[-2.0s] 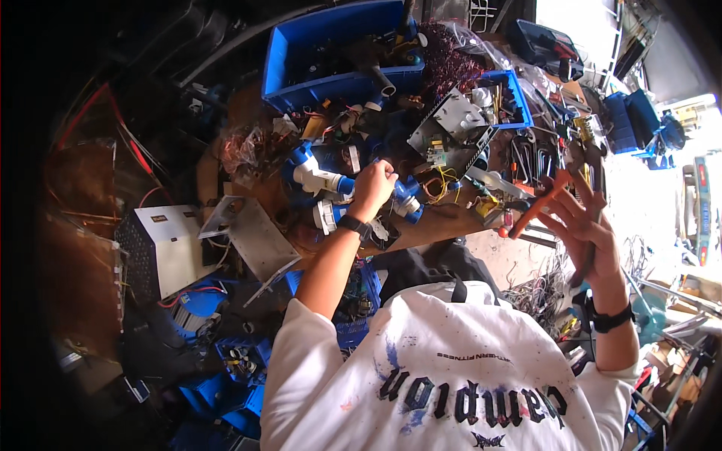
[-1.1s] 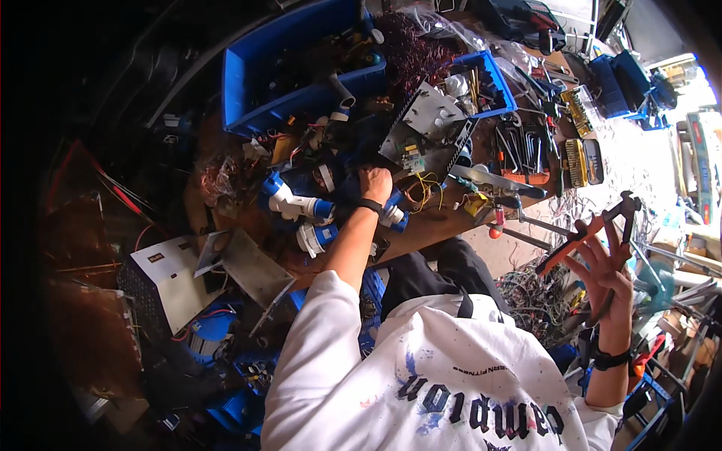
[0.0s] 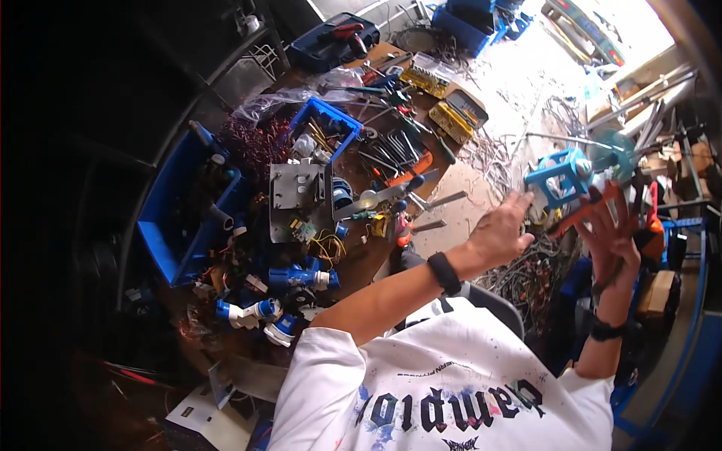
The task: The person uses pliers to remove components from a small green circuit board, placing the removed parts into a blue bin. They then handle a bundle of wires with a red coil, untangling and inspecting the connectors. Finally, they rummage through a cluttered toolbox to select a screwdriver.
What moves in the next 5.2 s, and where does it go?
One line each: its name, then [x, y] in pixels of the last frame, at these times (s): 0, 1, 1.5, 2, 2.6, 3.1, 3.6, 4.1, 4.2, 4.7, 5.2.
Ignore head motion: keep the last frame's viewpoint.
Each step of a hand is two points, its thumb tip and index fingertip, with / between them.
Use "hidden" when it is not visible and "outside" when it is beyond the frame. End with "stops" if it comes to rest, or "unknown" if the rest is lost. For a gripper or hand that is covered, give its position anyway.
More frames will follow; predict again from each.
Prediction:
orange-handled pincers: [600, 203] [415, 162] [363, 206] [298, 253] [292, 265] [296, 256] [292, 252] [281, 238] [277, 235] [277, 233] [280, 223]
small green circuit board: [302, 230] [308, 224] [275, 224] [190, 245] [192, 246] [203, 233] [202, 232] [198, 222] [196, 219] [204, 221] [203, 220]
thin yellow wire: [327, 245] [331, 248] [307, 259] [253, 316] [251, 326] [254, 321] [252, 319] hidden hidden hidden hidden
left hand: [527, 229]/[525, 196] [312, 234]/[312, 234] [285, 245]/[284, 239] [219, 276]/[210, 270] [222, 278]/[205, 271] [221, 265]/[207, 259] [215, 260]/[203, 255] [214, 251]/[204, 246] [216, 246]/[208, 240] [225, 243]/[218, 239] [226, 237]/[223, 234]
right hand: [617, 245]/[612, 184] [449, 197]/[410, 146] [394, 230]/[355, 198] [336, 277]/[306, 260] [329, 297]/[304, 278] [328, 287]/[294, 266] [312, 283]/[288, 252] [287, 266]/[287, 249] [285, 260]/[285, 244] [285, 258]/[283, 239] [290, 237]/[278, 217]

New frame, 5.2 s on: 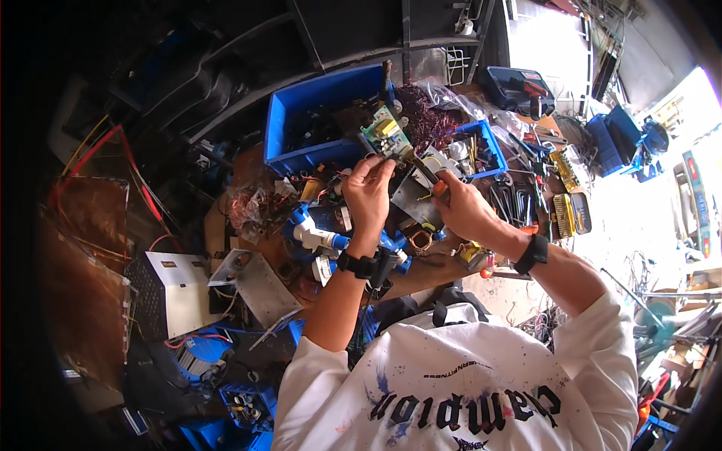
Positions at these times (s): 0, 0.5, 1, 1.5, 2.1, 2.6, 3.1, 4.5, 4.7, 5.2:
orange-handled pincers: [438, 186] [441, 193] [449, 202] [507, 208] [514, 228] [514, 237] [525, 206] [568, 198] stops
small green circuit board: [386, 134] [390, 135] [373, 137] [402, 204] [416, 213] [424, 209] [478, 217] [509, 243] [513, 244] [517, 247]
thin yellow wire: hidden hidden hidden [479, 201] hidden hidden hidden [553, 153] stops
left hand: [390, 161]/[387, 157] [393, 161]/[389, 160] [383, 165]/[380, 160] [402, 215]/[403, 216] [412, 222]/[412, 222] [411, 227]/[419, 221] [468, 246]/[466, 230] [507, 269]/[496, 246] [509, 270]/[499, 245] [512, 272]/[504, 249]
right hand: [438, 201]/[439, 181] [431, 213]/[432, 202] [441, 222]/[444, 208] [499, 220]/[496, 207] [508, 249]/[504, 235] [508, 253]/[505, 240] [518, 213]/[508, 203] [559, 223]/[545, 196] [562, 225]/[548, 190] [564, 224]/[548, 190]

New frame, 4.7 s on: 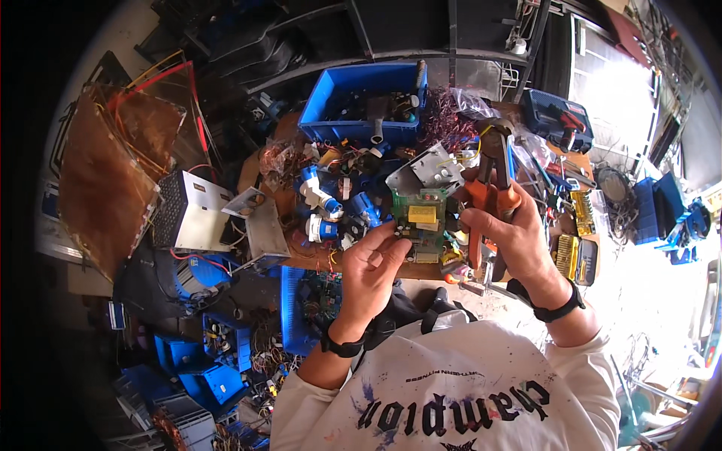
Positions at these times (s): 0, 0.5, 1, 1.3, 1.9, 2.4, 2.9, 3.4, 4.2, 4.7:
orange-handled pincers: [492, 192] [493, 194] [489, 198] [488, 204] [487, 211] [487, 214] [483, 209] [494, 209] [504, 211] [497, 205]
small green circuit board: [420, 223] [425, 229] [425, 231] [433, 232] [441, 233] [442, 233] [448, 232] [449, 237] [448, 244] [458, 226]
thin yellow wire: [478, 140] [480, 142] [476, 147] [474, 153] [468, 167] [468, 172] [464, 163] [474, 167] [471, 180] [482, 160]
left hand: [406, 245]/[407, 221] [409, 250]/[411, 227] [409, 251]/[415, 233] [417, 252]/[426, 232] [428, 257]/[427, 229] [432, 260]/[430, 235] [447, 260]/[441, 241] [444, 255]/[426, 219] [448, 255]/[438, 230] [431, 257]/[438, 238]
right hand: [465, 214]/[468, 180] [472, 215]/[469, 180] [472, 214]/[467, 190] [470, 222]/[466, 200] [458, 244]/[462, 205] [460, 236]/[461, 205] [472, 222]/[465, 204] [464, 244]/[466, 198] [464, 265]/[469, 203] [480, 219]/[473, 200]

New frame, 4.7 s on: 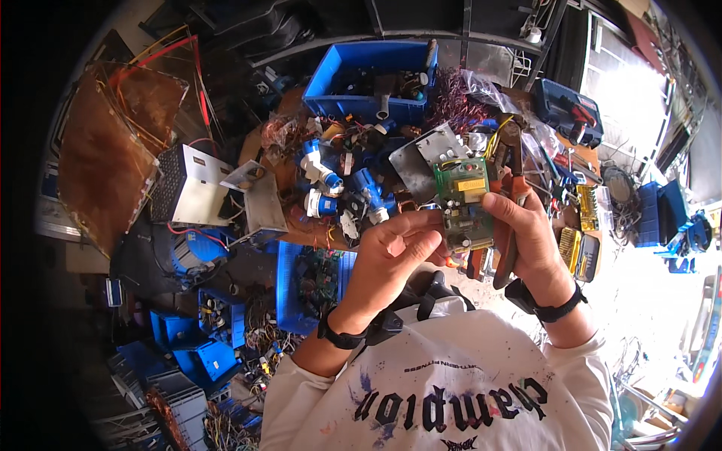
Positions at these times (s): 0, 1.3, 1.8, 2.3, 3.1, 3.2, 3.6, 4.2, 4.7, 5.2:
orange-handled pincers: [508, 184] [393, 182] [354, 158] [346, 153] [334, 146] [333, 158] [337, 168] [377, 167] [346, 174] [352, 190]
small green circuit board: [465, 203] [319, 295] [308, 274] [322, 276] hidden hidden hidden hidden hidden hidden
left hand: [434, 234]/[443, 215] [324, 295]/[327, 297] [312, 266]/[314, 270] [324, 263]/[326, 267] [292, 307]/[297, 306] [257, 305]/[264, 304] [301, 200]/[287, 182] [367, 186]/[383, 199] [332, 185]/[333, 212] [338, 213]/[344, 226]
right hand: [489, 197]/[481, 177] [384, 179]/[389, 157] [346, 165]/[356, 146] [351, 154]/[365, 138] [326, 143]/[337, 136] [325, 149]/[331, 142] [332, 168]/[335, 166] [372, 167]/[371, 170] [351, 175]/[356, 179] [353, 179]/[362, 182]

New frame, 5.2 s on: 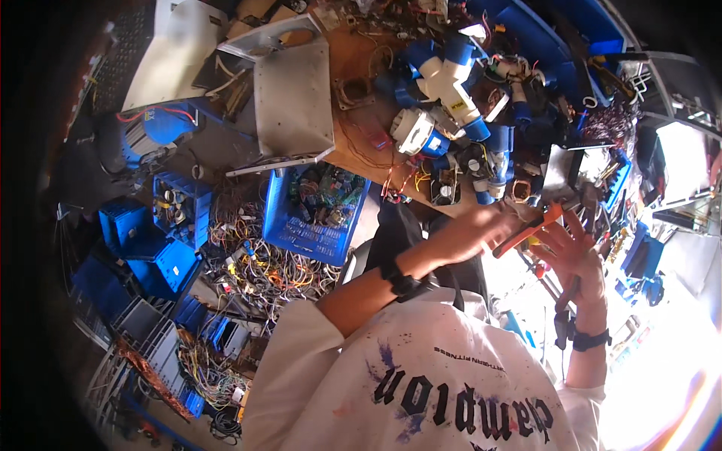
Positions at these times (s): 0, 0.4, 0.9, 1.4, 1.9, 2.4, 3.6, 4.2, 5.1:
orange-handled pincers: [557, 221] [551, 223] [533, 231] [526, 225] [518, 220] [518, 220] [524, 181] hidden hidden
blue and white industrial plug: [420, 134] [421, 135] [414, 132] [402, 118] [394, 102] [400, 106] hidden hidden hidden
left hand: [498, 213]/[491, 228] [426, 149]/[406, 113] [413, 136]/[402, 112] [389, 118]/[381, 99] [382, 104]/[372, 85] [399, 114]/[373, 93] [389, 200]/[389, 199] [376, 175]/[372, 174] [381, 171]/[378, 167]
right hand: [591, 242]/[563, 207] [552, 253]/[553, 219] [526, 258]/[529, 232] [521, 254]/[523, 225] [514, 247]/[515, 218] [516, 244]/[517, 218] [539, 202]/[544, 167] unknown

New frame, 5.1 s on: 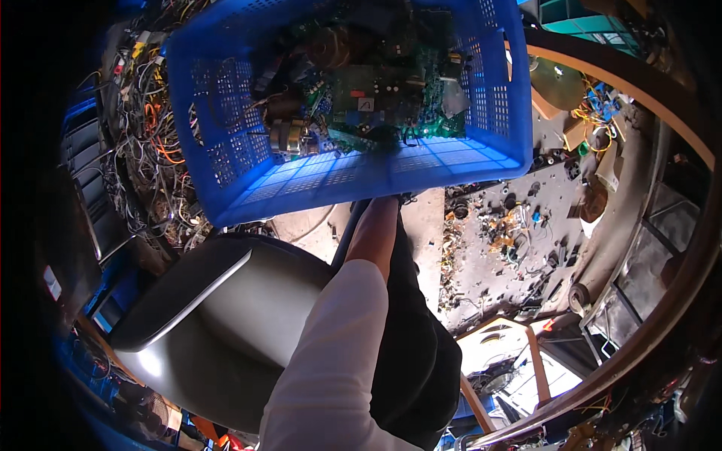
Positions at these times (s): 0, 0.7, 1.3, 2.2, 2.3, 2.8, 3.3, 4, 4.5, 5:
orange-handled pincers: hidden outside [591, 399] hidden hidden hidden hidden hidden hidden hidden
left hand: [409, 160]/[411, 150] [393, 303]/[377, 286] unknown

